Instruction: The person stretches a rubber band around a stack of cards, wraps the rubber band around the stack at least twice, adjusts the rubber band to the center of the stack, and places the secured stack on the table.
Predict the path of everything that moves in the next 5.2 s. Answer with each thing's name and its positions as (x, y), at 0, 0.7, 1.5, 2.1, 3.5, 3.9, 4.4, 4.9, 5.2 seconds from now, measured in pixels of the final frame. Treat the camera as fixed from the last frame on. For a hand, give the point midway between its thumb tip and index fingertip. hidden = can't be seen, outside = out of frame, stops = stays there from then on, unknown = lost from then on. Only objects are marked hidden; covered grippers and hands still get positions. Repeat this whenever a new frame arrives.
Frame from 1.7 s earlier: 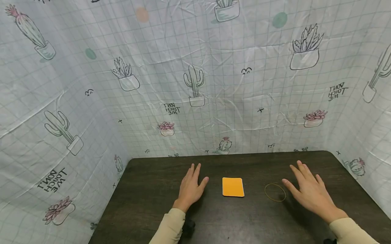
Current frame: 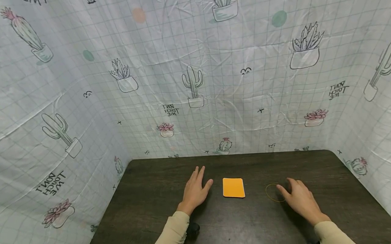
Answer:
yellow rubber band: (276, 193) (276, 193) (276, 192) (275, 192) (270, 184) (267, 180) (267, 182) (265, 185) (265, 185)
right hand: (287, 181) (286, 187) (289, 189) (288, 188) (277, 175) (277, 171) (278, 172) (275, 175) (275, 175)

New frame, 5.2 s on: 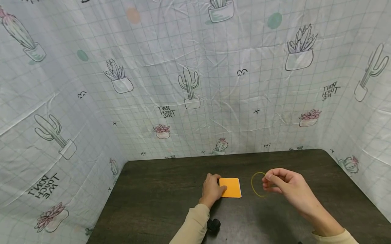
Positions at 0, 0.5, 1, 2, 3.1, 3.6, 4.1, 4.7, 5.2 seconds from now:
stack of orange cards: (230, 188) (230, 187) (230, 186) (226, 181) (227, 185) (228, 185) (228, 186) (229, 187) (232, 190)
yellow rubber band: (260, 185) (260, 186) (259, 187) (256, 188) (265, 185) (269, 184) (265, 182) (261, 181) (252, 180)
right hand: (271, 176) (270, 177) (269, 178) (266, 179) (273, 179) (272, 175) (263, 176) (261, 176) (253, 175)

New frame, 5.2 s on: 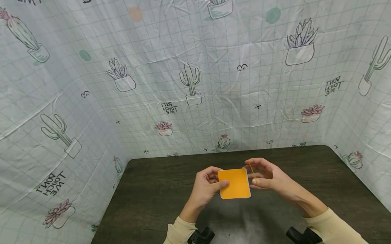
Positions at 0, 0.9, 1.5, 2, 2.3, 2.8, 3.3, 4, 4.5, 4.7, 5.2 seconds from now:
stack of orange cards: (234, 184) (233, 185) (232, 180) (232, 177) (231, 175) (229, 171) (230, 170) (229, 170) (230, 169) (231, 169) (228, 166)
yellow rubber band: (253, 174) (241, 183) (237, 180) (235, 179) (236, 179) (235, 180) (232, 181) (230, 180) (230, 178) (231, 174) (237, 171)
left hand: (234, 176) (234, 178) (232, 175) (230, 172) (230, 171) (228, 167) (229, 166) (229, 166) (230, 166) (229, 166) (227, 165)
right hand: (254, 169) (246, 178) (242, 180) (242, 184) (242, 187) (239, 198) (234, 205) (231, 203) (232, 198) (236, 194) (239, 187)

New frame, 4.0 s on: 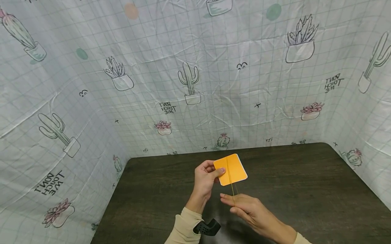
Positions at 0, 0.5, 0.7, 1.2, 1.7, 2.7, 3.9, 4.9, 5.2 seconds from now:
stack of orange cards: (230, 169) (231, 169) (231, 168) (228, 166) (227, 165) (224, 163) (233, 181) (238, 188) (239, 190)
yellow rubber band: (231, 180) (230, 178) (232, 174) (237, 171) (237, 169) (227, 169) (235, 185) (238, 189) (240, 190)
left hand: (229, 166) (230, 166) (230, 165) (227, 164) (226, 163) (222, 161) (233, 175) (237, 181) (239, 182)
right hand: (232, 203) (233, 199) (237, 194) (240, 186) (244, 180) (250, 175) (250, 178) (248, 176) (246, 177)

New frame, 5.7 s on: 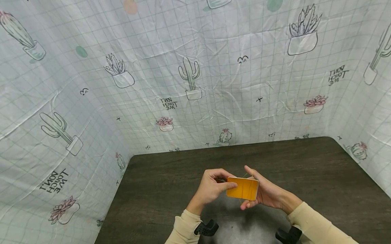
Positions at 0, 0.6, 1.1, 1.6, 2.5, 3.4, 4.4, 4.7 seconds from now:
stack of orange cards: (243, 188) (242, 185) (226, 166) (223, 166) (225, 174) (230, 161) (231, 162) (232, 165)
yellow rubber band: (243, 188) (242, 187) (225, 168) (221, 167) (224, 176) (230, 160) (231, 162) (233, 165)
left hand: (242, 181) (241, 177) (225, 160) (223, 160) (233, 161) (236, 171) (232, 169) (226, 165)
right hand: (246, 176) (244, 180) (241, 188) (248, 164) (243, 171) (247, 159) (248, 160) (249, 162)

